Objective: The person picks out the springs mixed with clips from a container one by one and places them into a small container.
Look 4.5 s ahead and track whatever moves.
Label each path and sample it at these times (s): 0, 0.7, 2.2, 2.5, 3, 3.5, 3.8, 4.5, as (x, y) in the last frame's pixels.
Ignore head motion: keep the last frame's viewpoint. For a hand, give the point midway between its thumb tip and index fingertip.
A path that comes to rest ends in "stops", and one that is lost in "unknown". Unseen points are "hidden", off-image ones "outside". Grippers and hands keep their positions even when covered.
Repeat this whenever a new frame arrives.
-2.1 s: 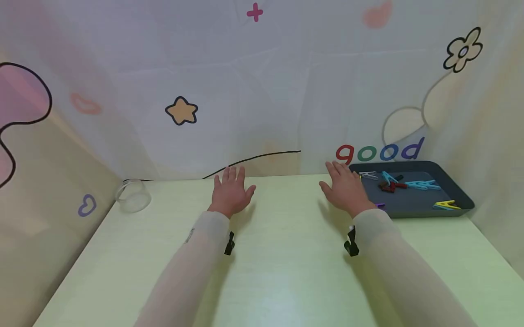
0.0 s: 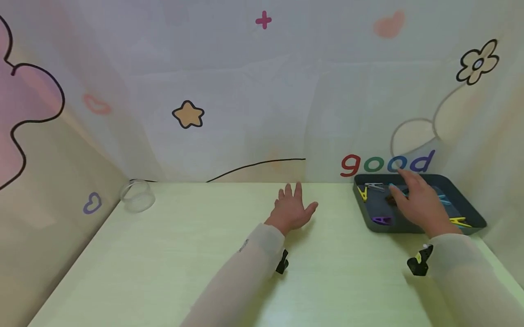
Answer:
right hand: (388, 176) (411, 177) (448, 186) (452, 189) (460, 197) (463, 208) (464, 210) (460, 212)

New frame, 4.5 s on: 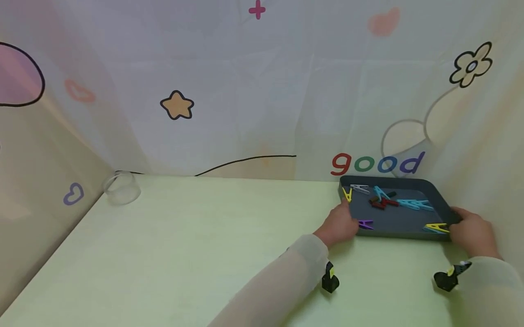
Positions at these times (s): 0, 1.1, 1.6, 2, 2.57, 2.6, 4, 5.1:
dark gray tray with clips and springs: (399, 208) (385, 211) (379, 212) (373, 212) (367, 212) (367, 212) (350, 217) (335, 221)
left hand: (347, 207) (333, 207) (326, 209) (321, 210) unknown
right hand: (446, 214) (432, 217) (425, 218) (420, 219) (414, 219) (414, 220) (400, 223) (386, 225)

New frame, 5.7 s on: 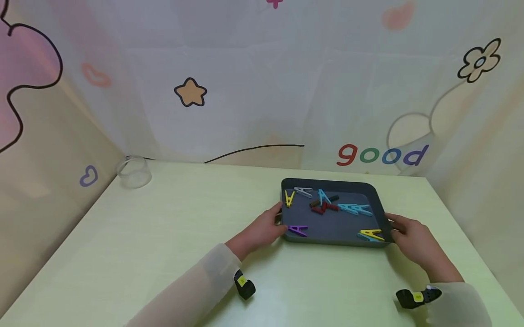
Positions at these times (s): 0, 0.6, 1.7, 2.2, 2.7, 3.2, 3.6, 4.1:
left hand: (287, 209) (283, 210) (281, 212) (277, 198) stops
right hand: (383, 218) (380, 220) (377, 218) (371, 201) stops

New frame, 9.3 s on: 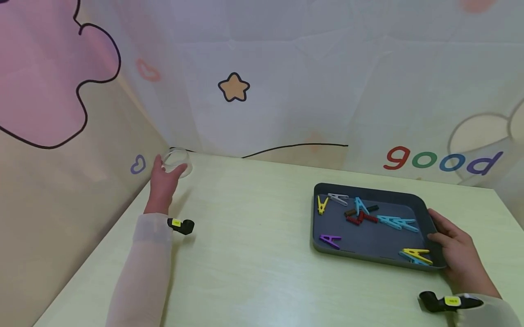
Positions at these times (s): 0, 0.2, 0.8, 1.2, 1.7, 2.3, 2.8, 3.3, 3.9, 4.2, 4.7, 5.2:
small clear round container: (177, 163) (177, 163) (177, 163) (177, 163) (177, 163) (177, 163) (177, 163) (179, 163) (181, 163) (183, 163) (192, 163) (203, 166)

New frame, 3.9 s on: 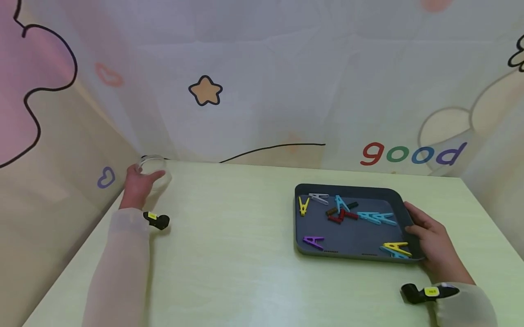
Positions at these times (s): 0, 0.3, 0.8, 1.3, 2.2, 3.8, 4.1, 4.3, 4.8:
small clear round container: (154, 172) (156, 172) (165, 171) (178, 174) (194, 175) (228, 187) (239, 194) (247, 200) (260, 208)
left hand: (160, 166) (163, 166) (171, 163) (183, 165) (198, 167) (233, 179) (244, 187) (251, 191) (263, 199)

